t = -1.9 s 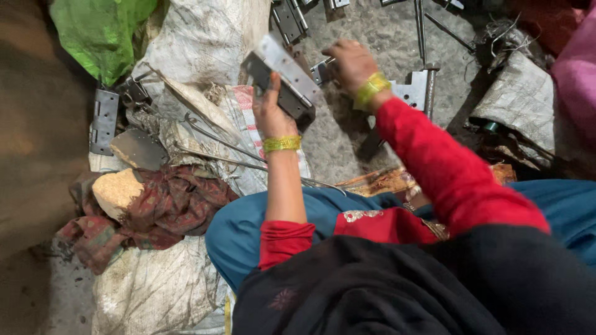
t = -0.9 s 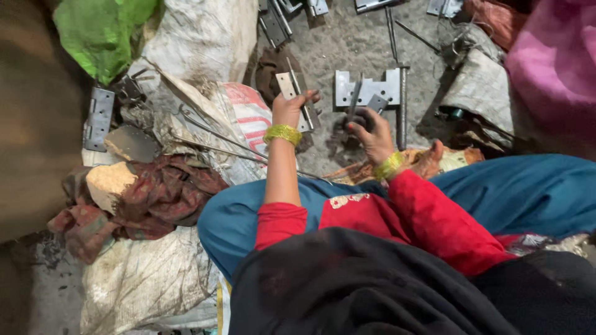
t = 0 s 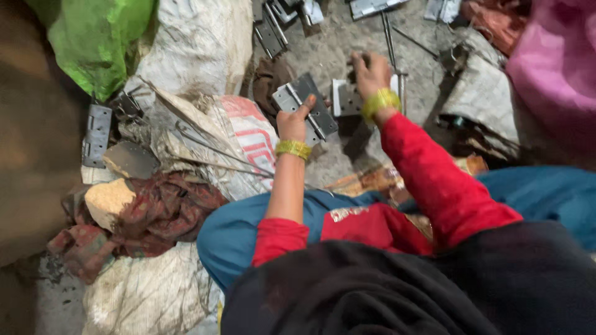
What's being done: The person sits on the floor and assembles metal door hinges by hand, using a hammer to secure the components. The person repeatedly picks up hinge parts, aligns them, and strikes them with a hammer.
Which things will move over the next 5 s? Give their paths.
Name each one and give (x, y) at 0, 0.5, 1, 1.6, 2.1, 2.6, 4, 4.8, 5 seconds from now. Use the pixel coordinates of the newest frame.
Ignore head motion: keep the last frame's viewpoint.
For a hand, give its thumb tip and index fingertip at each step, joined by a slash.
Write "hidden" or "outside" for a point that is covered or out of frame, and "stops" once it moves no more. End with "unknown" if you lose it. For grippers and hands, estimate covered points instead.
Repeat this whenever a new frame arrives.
stack of steel hinges: (305, 109) (280, 101) (287, 94) (300, 101) (324, 110) (325, 109) (326, 111) (330, 82) (353, 93)
steel door hinge: hidden outside (353, 82) (354, 101) (345, 114) (342, 111) (345, 105) hidden hidden
left hand: (312, 98)/(311, 99) (285, 94)/(271, 88) (293, 89)/(291, 85) (308, 100)/(304, 98) (338, 109)/(331, 101) (339, 107)/(329, 95) (328, 112)/(324, 103) (341, 87)/(331, 82) (359, 92)/(350, 85)
right hand: (349, 53)/(350, 59) (328, 12)/outside (357, 99)/(371, 91) (351, 131)/(351, 123) (348, 131)/(350, 120) (350, 128)/(347, 116) (360, 123)/(357, 120) (396, 123)/(411, 111) (404, 109)/(411, 107)

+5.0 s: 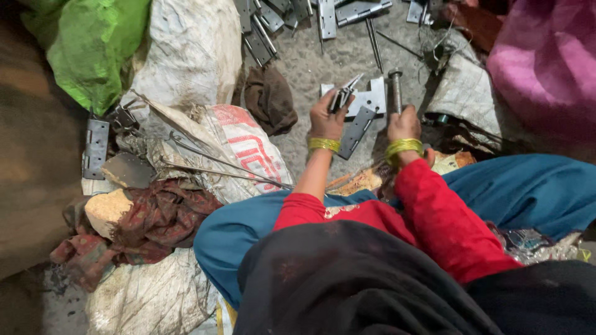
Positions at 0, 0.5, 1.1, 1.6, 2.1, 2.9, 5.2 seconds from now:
large steel bolt used as a hammer: (396, 99) (349, 113) (408, 50) (420, 32) (472, 50) (463, 47) hidden
stack of steel hinges: (343, 97) (346, 93) (353, 93) (355, 94) (355, 94) (358, 93) hidden
steel door hinge: (356, 132) (356, 132) (356, 132) (356, 132) (356, 132) (356, 132) (367, 128)
left hand: (348, 95)/(339, 89) (352, 99)/(345, 90) (356, 97)/(348, 90) (356, 100)/(349, 90) (354, 102)/(349, 90) (350, 104)/(348, 89) (340, 132)/(335, 119)
right hand: (394, 110)/(402, 108) (365, 113)/(375, 108) (424, 85)/(424, 62) (399, 87)/(398, 93) (418, 87)/(415, 85) (429, 86)/(425, 89) outside

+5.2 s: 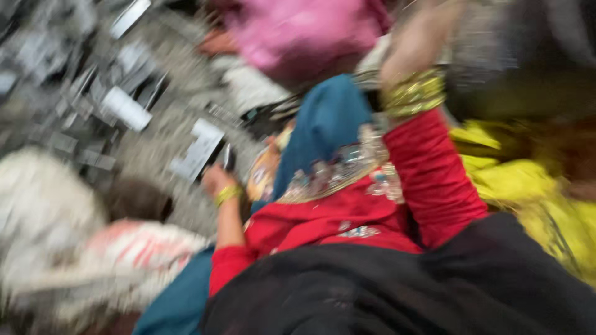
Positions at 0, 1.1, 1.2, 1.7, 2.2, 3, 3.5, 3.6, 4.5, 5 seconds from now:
large steel bolt used as a hammer: hidden (238, 122) (238, 122) (238, 122) (238, 122) (233, 116) (154, 145) (143, 131) (231, 130) (228, 132)
notched steel block with holes: (197, 151) (197, 151) (197, 151) (197, 151) (179, 164) (150, 174) stops
steel door hinge: (227, 160) (219, 177) (219, 176) (216, 179) (178, 176) (182, 157) (191, 154) (197, 153) (210, 136) (207, 137)
left hand: (232, 173)/(219, 168) (203, 174)/(208, 174) (202, 174)/(207, 174) (204, 177)/(205, 178) (185, 175)/(173, 182) (184, 166)/(172, 160) (190, 160)/(181, 159) (195, 161)/(187, 158) (203, 142)/(199, 136) (200, 146)/(195, 138)
right hand: (341, 22)/(336, 13) (224, 178)/(225, 176) (226, 179)/(226, 175) (217, 181)/(218, 186) (223, 165)/(210, 144) (249, 122)/(243, 112) (182, 139)/(158, 135) (173, 129)/(158, 124) (240, 140)/(247, 135) (240, 141)/(244, 136)

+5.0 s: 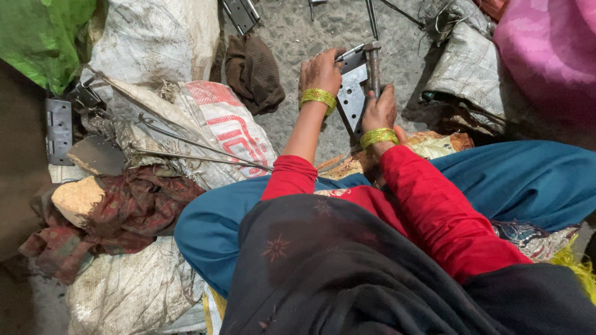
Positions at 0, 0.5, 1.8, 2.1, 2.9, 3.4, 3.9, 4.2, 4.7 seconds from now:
large steel bolt used as a hammer: (374, 74) (377, 39) (320, 86) (341, 35) (323, 42) (321, 64) (312, 64) hidden hidden
steel door hinge: (350, 60) (349, 60) (283, 58) (305, 63) (315, 72) (302, 69) (308, 67) (312, 61) (314, 61)
left hand: (338, 64)/(342, 52) (339, 67)/(339, 55) (280, 64)/(273, 58) (297, 76)/(292, 62) (307, 82)/(306, 76) (301, 82)/(299, 80) (300, 78)/(298, 75) (303, 80)/(300, 80) (301, 77)/(302, 80)
right hand: (372, 91)/(380, 89) (380, 52)/(387, 47) (336, 90)/(340, 83) (339, 61)/(348, 61) (335, 63)/(347, 61) (330, 80)/(340, 78) (325, 74)/(335, 70) (352, 40)/(349, 36) (354, 34)/(349, 25)

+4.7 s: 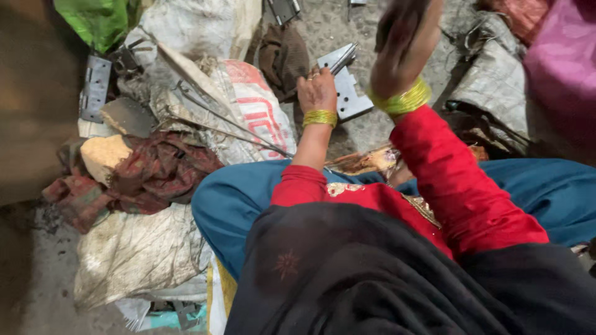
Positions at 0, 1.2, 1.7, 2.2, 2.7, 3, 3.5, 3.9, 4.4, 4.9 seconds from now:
large steel bolt used as a hammer: hidden (358, 41) (378, 35) (343, 86) (355, 100) (373, 82) (397, 69) (416, 60) stops
steel door hinge: (340, 61) (340, 59) (344, 55) (324, 82) (327, 90) (331, 86) (322, 70) (321, 63) (293, 66) (308, 76)
steel door hinge: hidden hidden hidden hidden hidden hidden hidden outside (349, 80) (347, 75)
left hand: (325, 74)/(326, 77) (331, 57)/(327, 50) (336, 73)/(328, 55) (322, 79)/(307, 62) (327, 91)/(305, 91) (329, 94)/(306, 95) (326, 69)/(313, 68) (330, 70)/(326, 61) (307, 81)/(310, 78) (326, 81)/(323, 84)
right hand: (387, 35)/(384, 27) (366, 55)/(377, 59) (383, 56)/(381, 68) (352, 106)/(362, 104) (369, 121)/(378, 115) (370, 118)/(379, 117) (382, 36)/(397, 25) outside (353, 77)/(351, 75) (354, 77)/(352, 86)

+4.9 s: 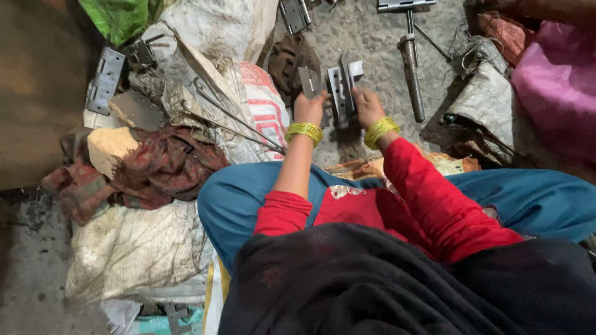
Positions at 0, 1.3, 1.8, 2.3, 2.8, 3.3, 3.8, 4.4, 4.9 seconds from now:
steel door hinge: (310, 84) (315, 82) (297, 85) (316, 89) (309, 79) (311, 85) (306, 78) (322, 90) (344, 67)
steel door hinge: hidden outside (349, 90) (337, 99) (323, 88) hidden hidden hidden hidden
steel door hinge: hidden hidden hidden hidden hidden outside (351, 95) (340, 86) hidden
left hand: (328, 90)/(324, 93) (323, 78)/(327, 71) (315, 88)/(314, 91) (330, 82)/(333, 89) (317, 81)/(314, 73) (309, 79)/(319, 57) (296, 74)/(313, 54) (326, 80)/(328, 77) (359, 76)/(343, 65)
right hand: (353, 88)/(351, 97) outside (357, 96)/(356, 99) (362, 104)/(363, 99) (380, 42)/(378, 41) outside (358, 88)/(355, 90) (371, 79)/(374, 78) (407, 100)/(422, 88)

